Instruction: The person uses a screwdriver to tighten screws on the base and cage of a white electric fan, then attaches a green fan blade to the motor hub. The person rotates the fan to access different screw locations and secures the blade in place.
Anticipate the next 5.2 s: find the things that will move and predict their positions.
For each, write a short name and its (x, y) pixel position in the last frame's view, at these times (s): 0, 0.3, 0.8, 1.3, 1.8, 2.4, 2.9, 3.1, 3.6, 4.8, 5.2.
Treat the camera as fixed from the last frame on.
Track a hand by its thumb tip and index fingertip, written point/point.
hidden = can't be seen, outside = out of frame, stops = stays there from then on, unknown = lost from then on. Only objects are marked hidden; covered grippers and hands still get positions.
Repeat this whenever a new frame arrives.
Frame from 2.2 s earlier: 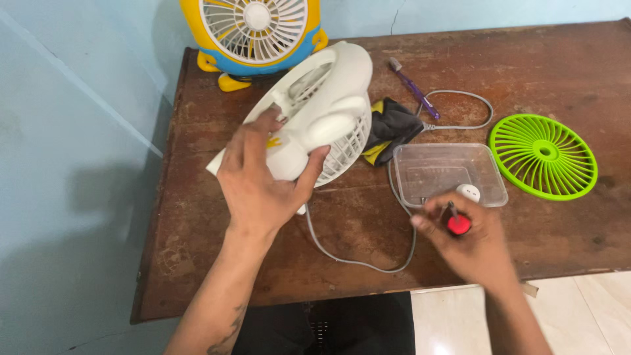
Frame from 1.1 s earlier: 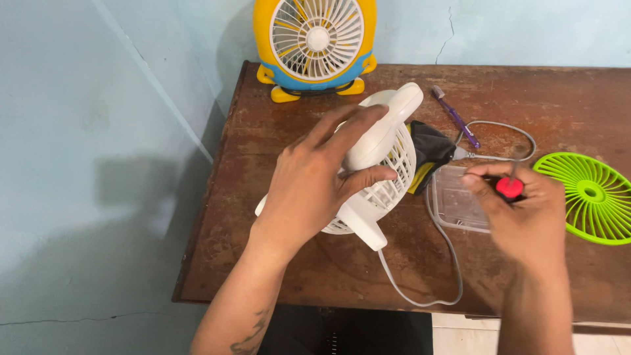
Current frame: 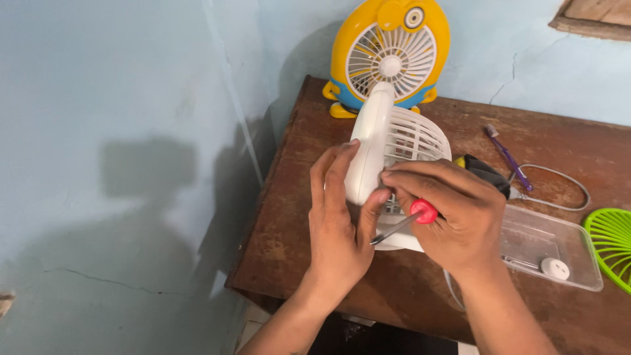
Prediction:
white electric fan: (396, 163) (368, 171) (358, 176) (366, 180) (370, 181) (406, 196) (405, 213) (401, 210) (398, 216) (400, 218) (404, 224)
red and black screwdriver: (421, 212) (388, 202) (444, 208) (422, 210) (423, 210) (473, 229) (455, 264) (444, 265) (432, 272) (440, 274) (445, 282)
small metal screw: hidden (349, 182) (326, 181) (336, 185) (349, 186) hidden hidden hidden hidden hidden hidden
left hand: (385, 192)/(352, 145) (346, 193)/(315, 155) (322, 193)/(306, 158) (332, 196)/(318, 159) (344, 202)/(331, 164) (399, 213)/(360, 152) (426, 246)/(404, 180) (415, 244)/(397, 185) (408, 248)/(394, 197) (416, 259)/(405, 203) (397, 246)/(407, 200)
right hand: (396, 185)/(392, 172) (365, 188)/(358, 161) (426, 226)/(452, 185) (423, 221)/(422, 196) (422, 222)/(421, 192) (477, 244)/(491, 210) (463, 258)/(452, 262) (435, 274)/(465, 266) (448, 274)/(427, 273) (450, 278)/(439, 281) (435, 286)/(464, 276)

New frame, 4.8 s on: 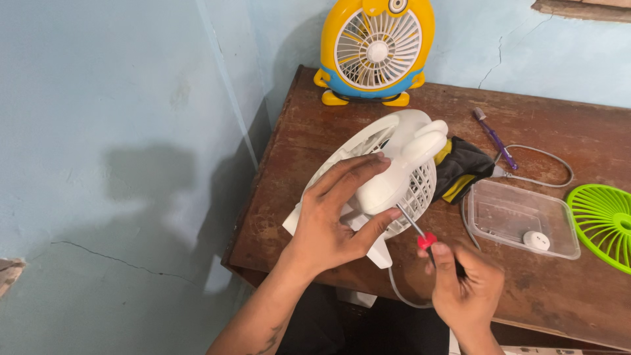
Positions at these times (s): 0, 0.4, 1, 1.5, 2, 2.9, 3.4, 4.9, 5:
white electric fan: (383, 179) (386, 183) (388, 180) (383, 174) (379, 172) (378, 168) (377, 160) (379, 154) (387, 151)
red and black screwdriver: (426, 241) (430, 246) (426, 245) (422, 236) (416, 239) (423, 235) (420, 230) (449, 236) (481, 217)
left hand: (398, 217)/(386, 165) (380, 204)/(388, 161) (386, 222)/(391, 167) (390, 222)/(383, 161) (386, 204)/(371, 164) (388, 210)/(370, 162) (394, 205)/(378, 158) (402, 188)/(385, 144) (401, 188)/(382, 147)
right hand: (435, 243)/(425, 248) (420, 250)/(447, 239) (415, 258)/(445, 240) (419, 253)/(445, 228) (427, 247)/(428, 240) (417, 243)/(441, 236) (415, 249)/(436, 222) (431, 248)/(441, 249) (445, 229)/(459, 235)

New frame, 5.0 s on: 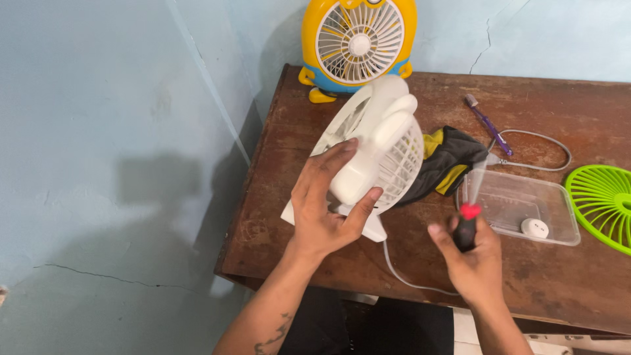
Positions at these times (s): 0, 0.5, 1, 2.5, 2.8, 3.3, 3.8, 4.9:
white electric fan: (367, 151) (372, 137) (345, 148) (334, 146) stops
red and black screwdriver: (469, 211) (461, 164) (411, 202) (467, 188) (486, 173) (455, 197) (443, 212) (437, 250)
left hand: (377, 191)/(351, 152) (317, 192)/(292, 169) (312, 224)/(288, 191) (469, 247)/(481, 221) (431, 231)/(428, 191) (389, 227)/(388, 204) (402, 230)/(405, 222) (398, 204)/(410, 201)
right hand: (433, 225)/(449, 230) (382, 211)/(434, 149) (356, 234)/(393, 185) (471, 212)/(472, 194) (477, 198)/(487, 192) (425, 217)/(440, 221) (415, 228)/(419, 234) (448, 263)/(439, 252)

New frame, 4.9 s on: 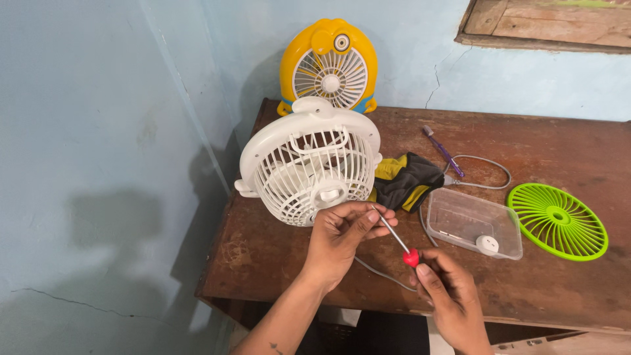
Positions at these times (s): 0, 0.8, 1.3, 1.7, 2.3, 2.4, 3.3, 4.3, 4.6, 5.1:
white electric fan: (312, 164) (309, 167) (309, 171) (325, 172) (320, 161) (320, 161) (324, 165) (323, 170) (318, 168) (314, 171)
red and black screwdriver: (411, 257) (397, 194) (397, 192) (378, 208) (359, 229) (363, 211) (335, 210) (306, 214) (313, 215) (310, 217)
small metal screw: (374, 207) hidden hidden hidden (379, 162) (377, 162) (372, 171) (359, 188) (355, 187) (353, 190)
left hand: (374, 214)/(384, 212) (359, 122)/(360, 129) (363, 129)/(360, 135) (364, 147)/(365, 145) (376, 205)/(373, 175) (366, 262)/(344, 211) (331, 241)/(320, 208) (302, 227)/(295, 210) (311, 228)/(300, 212) (305, 234)/(299, 219)
right hand: (422, 268)/(413, 259) (404, 210)/(403, 199) (405, 207)/(403, 195) (384, 218)/(374, 209) (366, 217)/(362, 199) (365, 219)/(362, 204) (373, 180)/(382, 142) (364, 199)/(384, 159) (362, 198)/(383, 158) (371, 207)/(383, 163)

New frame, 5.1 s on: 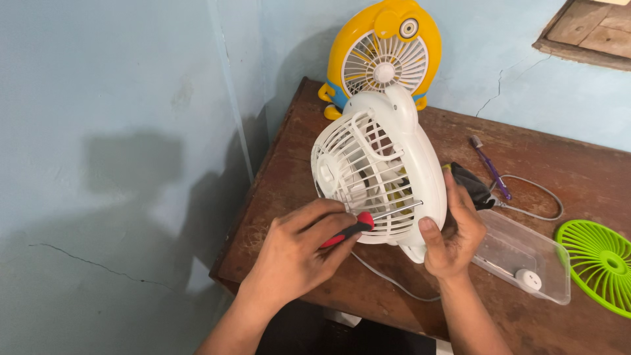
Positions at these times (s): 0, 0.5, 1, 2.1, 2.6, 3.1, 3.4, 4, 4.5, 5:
white electric fan: (379, 172) (386, 168) (390, 167) (385, 173) (383, 168) (386, 164) (384, 165) (389, 168) (390, 162) (411, 132)
red and black screwdriver: (365, 221) (367, 215) (370, 211) (363, 213) (363, 217) (368, 212) (365, 210) (366, 217) (370, 206) (386, 169)
small metal screw: (420, 202) (424, 200) (426, 199) (422, 202) (420, 199) (423, 195) (421, 196) (423, 199) (426, 192) (440, 159)
left hand: (355, 237)/(353, 220) (366, 225)/(355, 210) (365, 219)/(358, 210) (359, 227)/(354, 212) (354, 231)/(358, 214) (366, 226)/(360, 204) (358, 221)/(355, 206) (358, 229)/(354, 209) (368, 217)/(357, 201) (388, 181)/(379, 166)
right hand: (424, 220)/(446, 174) (423, 215)/(445, 172) (425, 211)/(448, 172) (420, 214)/(442, 174) (423, 213)/(445, 172) (426, 210)/(447, 174) (424, 213)/(446, 174) (424, 215)/(446, 174) (425, 206)/(449, 169) (428, 167)/(465, 126)

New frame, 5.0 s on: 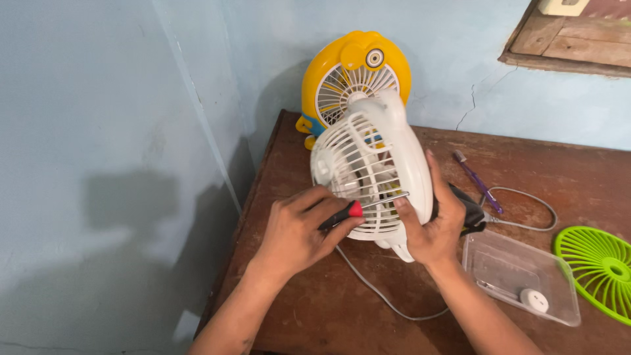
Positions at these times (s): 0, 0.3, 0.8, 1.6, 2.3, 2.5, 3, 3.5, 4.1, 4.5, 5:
white electric fan: (373, 170) (388, 163) (389, 162) stops
red and black screwdriver: (355, 209) (367, 192) (365, 198) (367, 196) stops
small metal screw: (407, 193) (420, 185) (419, 189) (421, 187) hidden hidden hidden hidden hidden hidden hidden
left hand: (358, 221)/(347, 206) (370, 205)/(360, 186) (357, 209)/(359, 196) (359, 205)/(357, 192) (361, 208)/(359, 193) (365, 209)/(361, 193) (365, 206)/(362, 195) (360, 213)/(359, 193) (362, 211)/(360, 196) (367, 209)/(362, 190) (367, 206)/(358, 195)
right hand: (399, 199)/(429, 153) (412, 191)/(446, 152) (408, 196)/(444, 152) (427, 201)/(449, 153) (446, 192)/(446, 156) (445, 194)/(447, 156) stops

